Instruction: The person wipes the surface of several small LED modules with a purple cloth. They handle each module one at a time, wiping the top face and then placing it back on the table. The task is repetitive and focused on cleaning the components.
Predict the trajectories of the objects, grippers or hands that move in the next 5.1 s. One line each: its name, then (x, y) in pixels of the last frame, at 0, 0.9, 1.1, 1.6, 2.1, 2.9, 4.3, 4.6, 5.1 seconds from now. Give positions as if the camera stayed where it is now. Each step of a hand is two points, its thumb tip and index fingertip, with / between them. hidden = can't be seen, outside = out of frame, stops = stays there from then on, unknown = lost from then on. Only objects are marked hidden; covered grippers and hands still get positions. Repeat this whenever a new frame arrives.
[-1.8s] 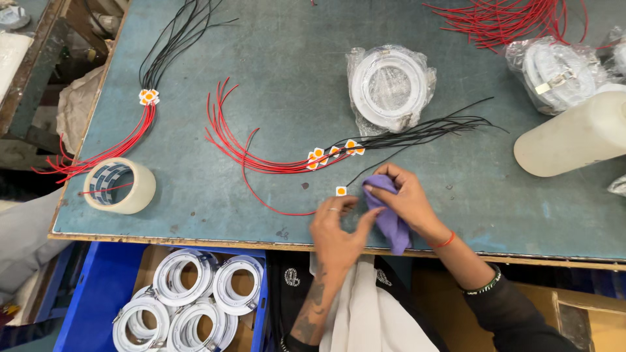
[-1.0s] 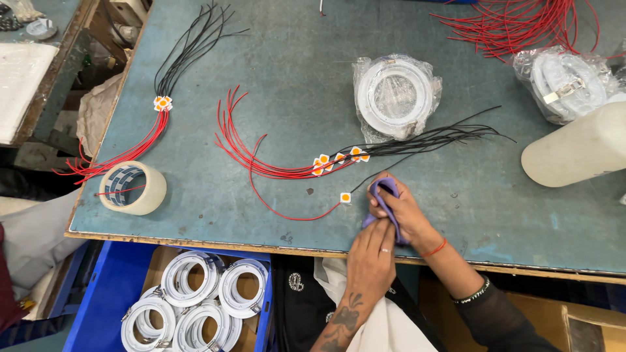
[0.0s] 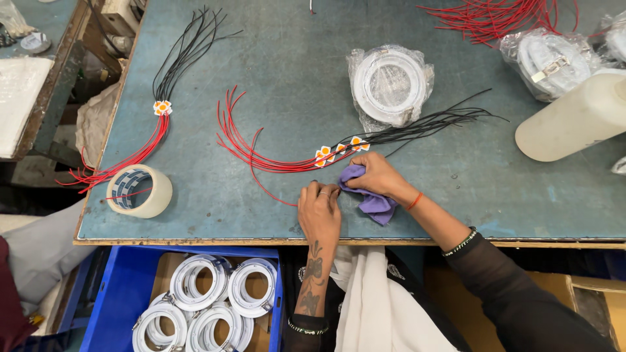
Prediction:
purple cloth: (372, 198) (378, 198) (409, 190) (426, 189) (423, 193) (425, 191) (423, 194) (416, 197) (398, 198)
LED module with red and black wires: hidden hidden (340, 178) (335, 181) (335, 181) (335, 181) (348, 188) (383, 206) (381, 206)
left hand: (337, 191)/(336, 188) (338, 190)/(337, 188) (329, 187)/(328, 184) (327, 160)/(326, 155) (331, 169)/(329, 165) (304, 179)/(303, 175) (327, 207)/(325, 202) (353, 222)/(357, 216) (337, 197)/(334, 191)
right hand: (347, 184)/(352, 182) (356, 189)/(361, 181) (387, 174)/(389, 169) (414, 164)/(417, 164) (412, 166)/(417, 166) (414, 164)/(416, 163) (413, 167)/(418, 167) (401, 172)/(403, 170) (381, 176)/(383, 174)

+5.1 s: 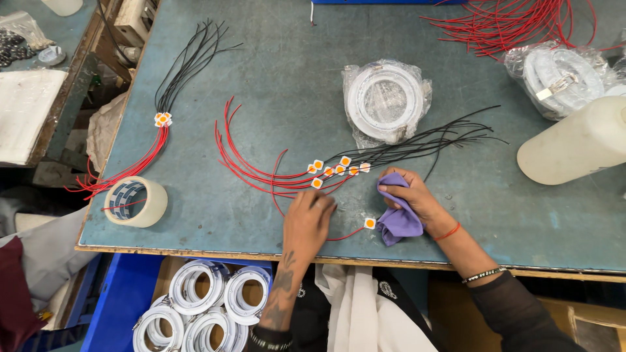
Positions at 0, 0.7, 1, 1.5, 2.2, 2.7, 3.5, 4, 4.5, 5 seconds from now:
purple cloth: (397, 212) (399, 218) (400, 218) (402, 216) (390, 199) (392, 205) (393, 208) (396, 191) (393, 206) (398, 207)
left hand: (334, 209)/(330, 203) (328, 184)/(334, 172) (347, 179)/(343, 173) (338, 216)/(334, 210) (347, 211)/(344, 207) (352, 212)/(349, 204) (354, 211)/(351, 202) (350, 214)/(347, 205) stops
right hand: (381, 189)/(383, 187) (372, 199)/(376, 197) (373, 198)/(376, 197) (374, 196)/(376, 194) (365, 193)/(367, 188) (368, 204)/(370, 198) (369, 202)/(374, 197) (373, 172)/(377, 170) (367, 202)/(372, 196) (367, 206)/(376, 194)

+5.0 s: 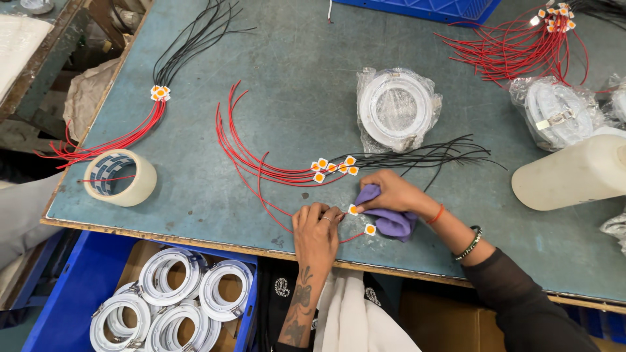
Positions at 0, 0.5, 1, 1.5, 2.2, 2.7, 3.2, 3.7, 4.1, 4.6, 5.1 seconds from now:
purple cloth: (387, 215) (393, 200) (390, 202) (386, 205) (373, 204) (376, 208) (375, 207) (375, 208) (377, 209) (373, 206) (385, 192)
left hand: (338, 217)/(337, 209) (337, 215)/(335, 212) (333, 180)/(331, 172) (324, 210)/(323, 201) (333, 206)/(335, 199) stops
right hand: (357, 211)/(368, 200) (381, 179)/(378, 178) (374, 182)/(372, 181) (368, 186)/(368, 187) (349, 198)/(349, 191) (353, 201)/(356, 194) (351, 198)/(357, 193) (352, 199)/(358, 195) (353, 199)/(359, 194) (352, 194)/(356, 190) (362, 177)/(361, 173)

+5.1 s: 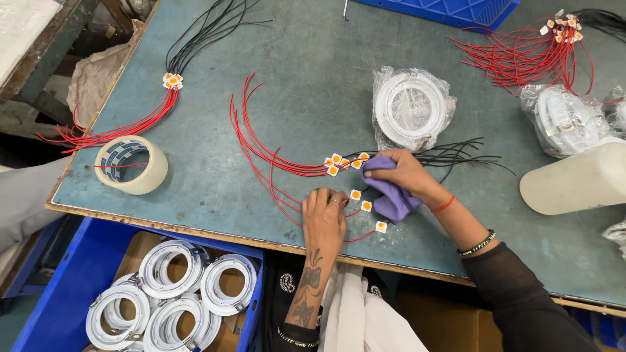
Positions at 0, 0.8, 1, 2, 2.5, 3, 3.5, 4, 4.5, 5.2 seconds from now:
purple cloth: (390, 192) (389, 204) (389, 203) (380, 203) (382, 198) (377, 210) (375, 221) (373, 221) (372, 221) (383, 209)
LED module with red and black wires: (355, 195) (354, 197) (353, 196) (354, 194) (354, 193) (361, 213) stops
LED module with red and black wires: hidden hidden hidden hidden hidden hidden (319, 172) (319, 172) (322, 169) (342, 187)
left hand: (342, 204)/(344, 197) (345, 206)/(348, 199) (344, 204)/(347, 197) (339, 205)/(342, 199) (340, 202)/(341, 197) (331, 200)/(328, 200) (306, 179)/(304, 173) (308, 177)/(307, 168) (310, 177)/(310, 169) (332, 194)/(331, 188)
right hand: (368, 176)/(367, 172) (366, 196)/(371, 188) (364, 194)/(369, 189) (351, 188)/(364, 183) (370, 178)/(368, 174) (364, 189)/(363, 184) (361, 202)/(359, 196) (360, 202)/(358, 197) (359, 202)/(356, 196) (368, 190)/(367, 184)

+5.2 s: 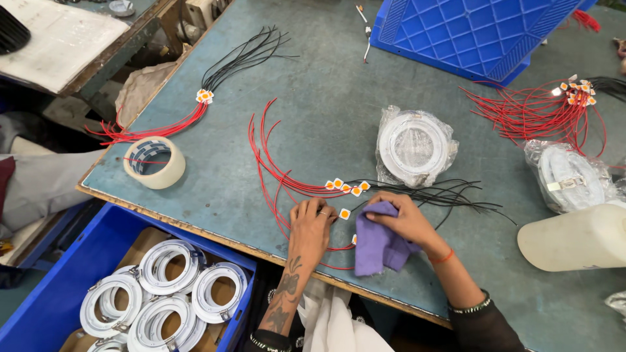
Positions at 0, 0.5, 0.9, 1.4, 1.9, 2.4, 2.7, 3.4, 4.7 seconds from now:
purple cloth: (381, 241) (367, 237) (366, 240) (366, 238) (363, 236) (363, 237) (361, 231) (378, 227) (376, 230)
right hand: (369, 220)/(369, 214) (352, 217)/(359, 209) (355, 217)/(361, 207) (355, 216)/(360, 208) (353, 214)/(356, 204) (352, 217)/(358, 211) (351, 207)/(353, 201) (358, 213)/(358, 207) (359, 212)/(363, 199)

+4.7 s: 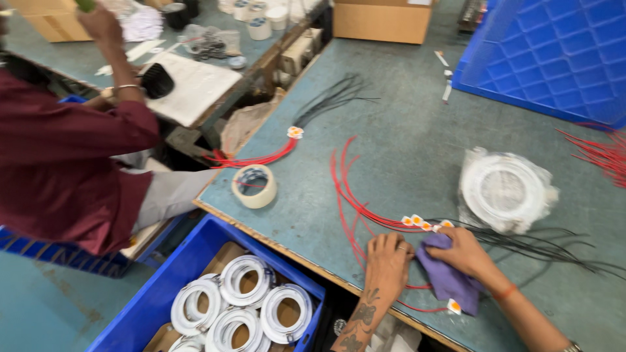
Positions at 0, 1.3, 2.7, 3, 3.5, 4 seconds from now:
purple cloth: (448, 274) (460, 255) (455, 265) (445, 268) (447, 270) (453, 272)
LED module with red and black wires: hidden (419, 250) (423, 263) stops
left hand: (409, 256)/(409, 250) (398, 255)/(397, 248) (401, 247)/(398, 241) (407, 247)/(405, 241) (414, 251)/(411, 245) (417, 251)/(414, 245)
right hand: (429, 251)/(434, 239) (457, 222)/(453, 218) (439, 241)/(437, 236) (418, 248)/(420, 233) (427, 249)/(431, 240) (431, 252)/(428, 243)

